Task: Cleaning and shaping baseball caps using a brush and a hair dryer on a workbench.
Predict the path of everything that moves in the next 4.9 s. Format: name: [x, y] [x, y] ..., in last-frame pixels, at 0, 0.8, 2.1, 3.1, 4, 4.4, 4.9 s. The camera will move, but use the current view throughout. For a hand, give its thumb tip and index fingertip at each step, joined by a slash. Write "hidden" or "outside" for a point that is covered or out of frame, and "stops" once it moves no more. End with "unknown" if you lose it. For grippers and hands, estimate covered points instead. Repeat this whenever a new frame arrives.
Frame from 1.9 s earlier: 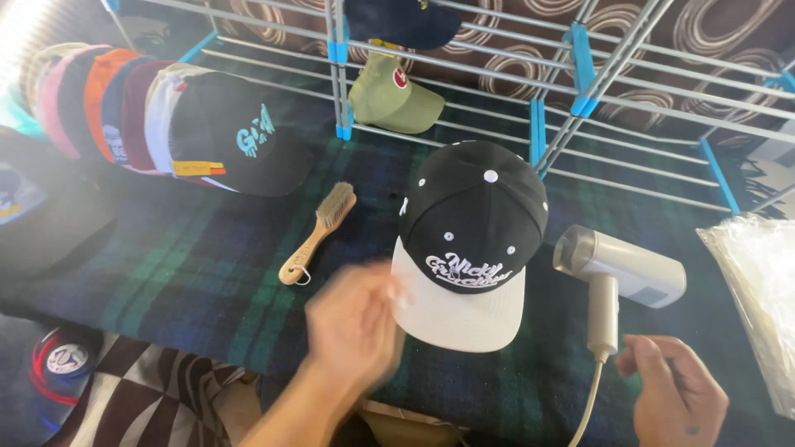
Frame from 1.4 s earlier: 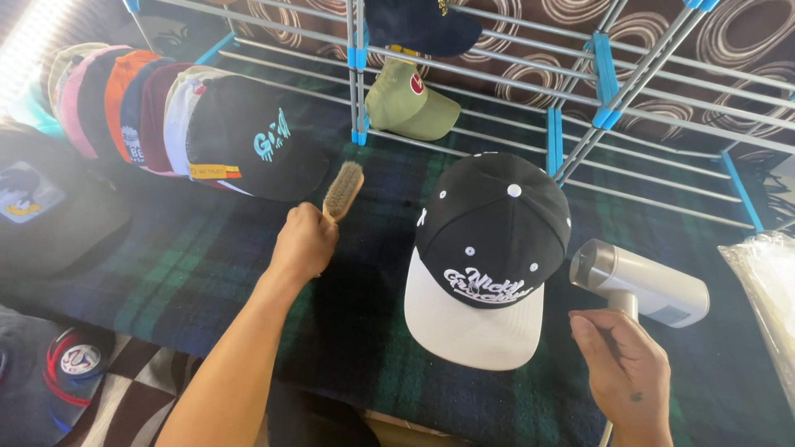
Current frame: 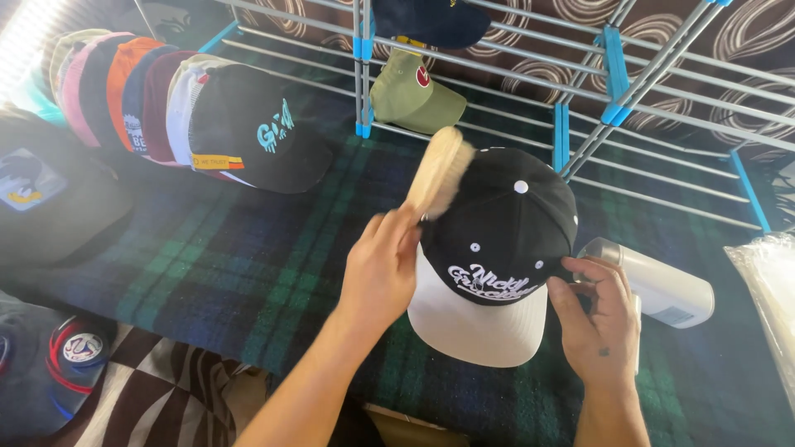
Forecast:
wooden brush: [430, 192] [391, 205] [402, 177] [509, 118] [424, 187] [438, 169] [545, 261]
black cap with white brim: [492, 256] [492, 256] [492, 256] [492, 256] [501, 253] [509, 248] [509, 248]
left hand: [416, 235]/[419, 218] [378, 253]/[382, 238] [366, 208]/[386, 182] [463, 116]/[486, 108] [384, 196]/[412, 184] [389, 205]/[403, 172] [488, 310]/[486, 277]
right hand: [553, 284]/[564, 265] [551, 290]/[566, 263] [552, 294]/[563, 267] [587, 308]/[592, 284] [537, 319]/[543, 295] [550, 319]/[568, 296] [512, 358]/[519, 292]

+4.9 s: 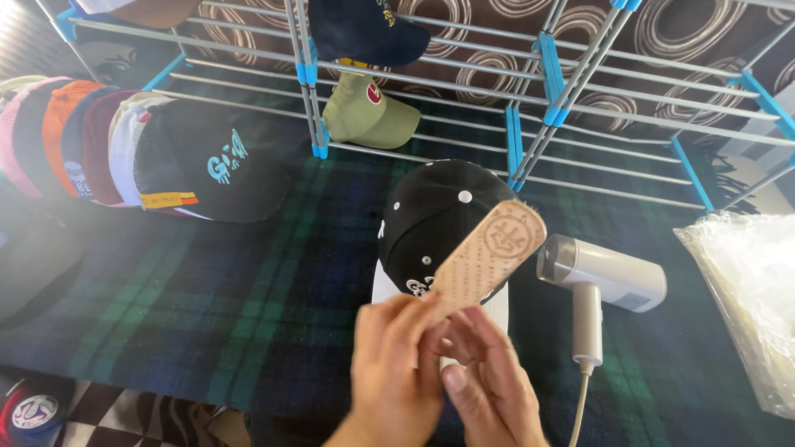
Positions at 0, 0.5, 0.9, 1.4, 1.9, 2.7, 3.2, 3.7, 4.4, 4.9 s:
wooden brush: [467, 276] [606, 205] [491, 172] [533, 154] [521, 182] [528, 307] [570, 267] [537, 209] [549, 270] [565, 287]
left hand: [433, 326]/[427, 293] [459, 397]/[456, 374] [406, 344]/[398, 326] [403, 338]/[397, 317] [402, 343]/[398, 317] [401, 343]/[401, 317] [400, 343]/[398, 319] [403, 344]/[399, 317] [402, 345]/[402, 325] [390, 346]/[396, 329]
right hand: [458, 372]/[465, 303] [598, 248]/[616, 220] [526, 191]/[508, 170] [554, 177]/[546, 157] [557, 220]/[553, 183] [541, 331]/[544, 302] [569, 306]/[572, 269] [561, 234]/[546, 219] [567, 287]/[559, 265] [569, 328]/[572, 298]

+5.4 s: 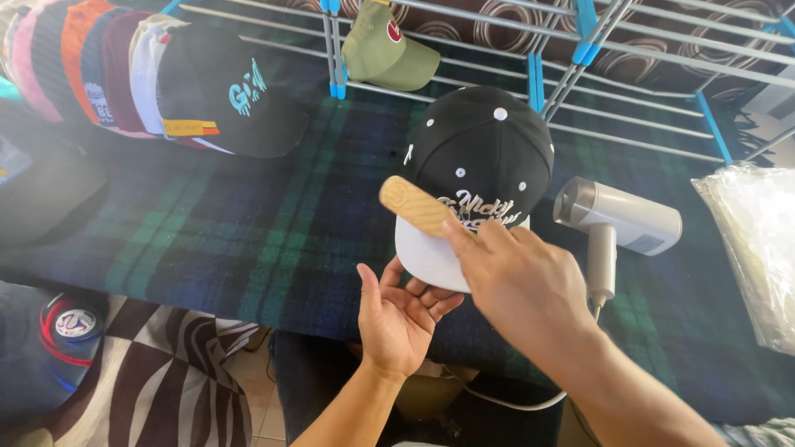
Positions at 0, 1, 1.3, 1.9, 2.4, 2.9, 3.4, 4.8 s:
wooden brush: [437, 220] [557, 255] [486, 163] hidden [404, 235] [708, 294] [693, 248] [693, 248]
black cap with white brim: [475, 186] [471, 189] [475, 189] [463, 196] [469, 192] [476, 189] [470, 194] [511, 172]
left hand: [358, 267]/[418, 246] [364, 265]/[409, 248] [373, 266]/[412, 244] [360, 269]/[408, 249] [372, 291]/[391, 279] [374, 240]/[372, 216] [395, 147]/[395, 144] [426, 121]/[437, 98]
right hand: [476, 269]/[447, 226] [572, 309]/[562, 286] [494, 235]/[476, 215] [486, 185]/[470, 155] [447, 298]/[435, 276] [684, 321]/[697, 309] [598, 216]/[588, 211] [602, 149]/[609, 107]

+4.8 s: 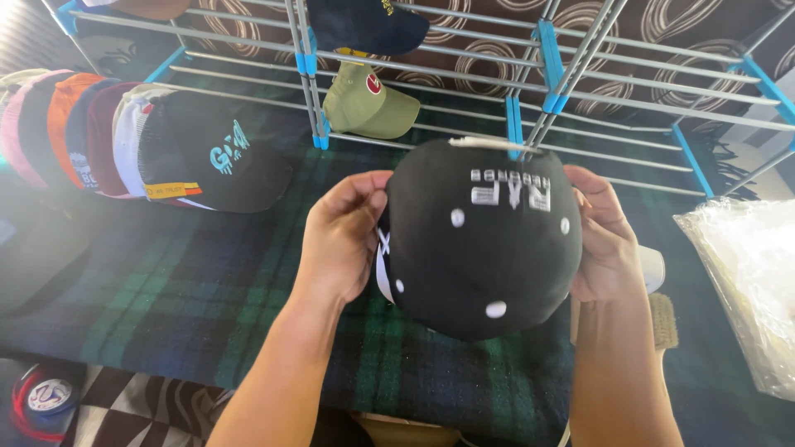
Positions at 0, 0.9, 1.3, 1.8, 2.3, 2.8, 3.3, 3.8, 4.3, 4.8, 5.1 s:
black cap with white brim: [479, 236] [474, 329] [473, 365] [454, 337] [465, 330] [467, 325] [510, 158] [526, 110] [528, 239] [501, 312] [464, 221]
left hand: [389, 195]/[400, 171] [430, 387]/[413, 307] [424, 400]/[405, 364] [386, 349]/[389, 315] [386, 229]/[394, 210] [361, 230]/[377, 196] [358, 156]/[357, 122] [353, 121]/[375, 114] [394, 201]/[393, 157] [389, 255]/[415, 211] [345, 192]/[381, 171]
right hand: [566, 215]/[569, 175] [527, 394]/[526, 283] [532, 368]/[513, 344] [527, 335]/[509, 300] [555, 255]/[549, 227] [546, 230]/[524, 207] [599, 204]/[563, 201] [600, 190]/[561, 184] [597, 172]/[559, 148] [631, 188]/[549, 159] [643, 231]/[556, 193]

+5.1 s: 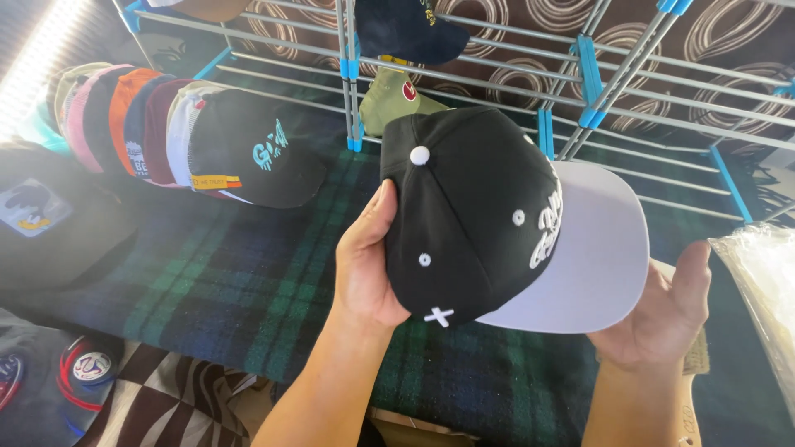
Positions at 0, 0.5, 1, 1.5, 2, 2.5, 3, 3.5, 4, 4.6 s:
black cap with white brim: [499, 226] [506, 132] [430, 116] [440, 116] [434, 105] [426, 111] [426, 112] [425, 113] [422, 111] [419, 111]
left hand: [388, 190]/[423, 172] [411, 74]/[431, 81] [383, 79]/[361, 86] [389, 99]/[377, 100] [388, 79]/[375, 63] [382, 95]/[382, 83] [382, 92]/[380, 78] [386, 94]/[377, 77] [389, 112]/[379, 91] [383, 126]/[375, 116]
right hand: [685, 246]/[596, 203] [624, 163]/[597, 146] [507, 121]/[509, 130] [490, 136]/[492, 128] [480, 129]/[485, 120] [469, 138]/[476, 128] [466, 138]/[474, 125] [469, 149]/[466, 129] stops

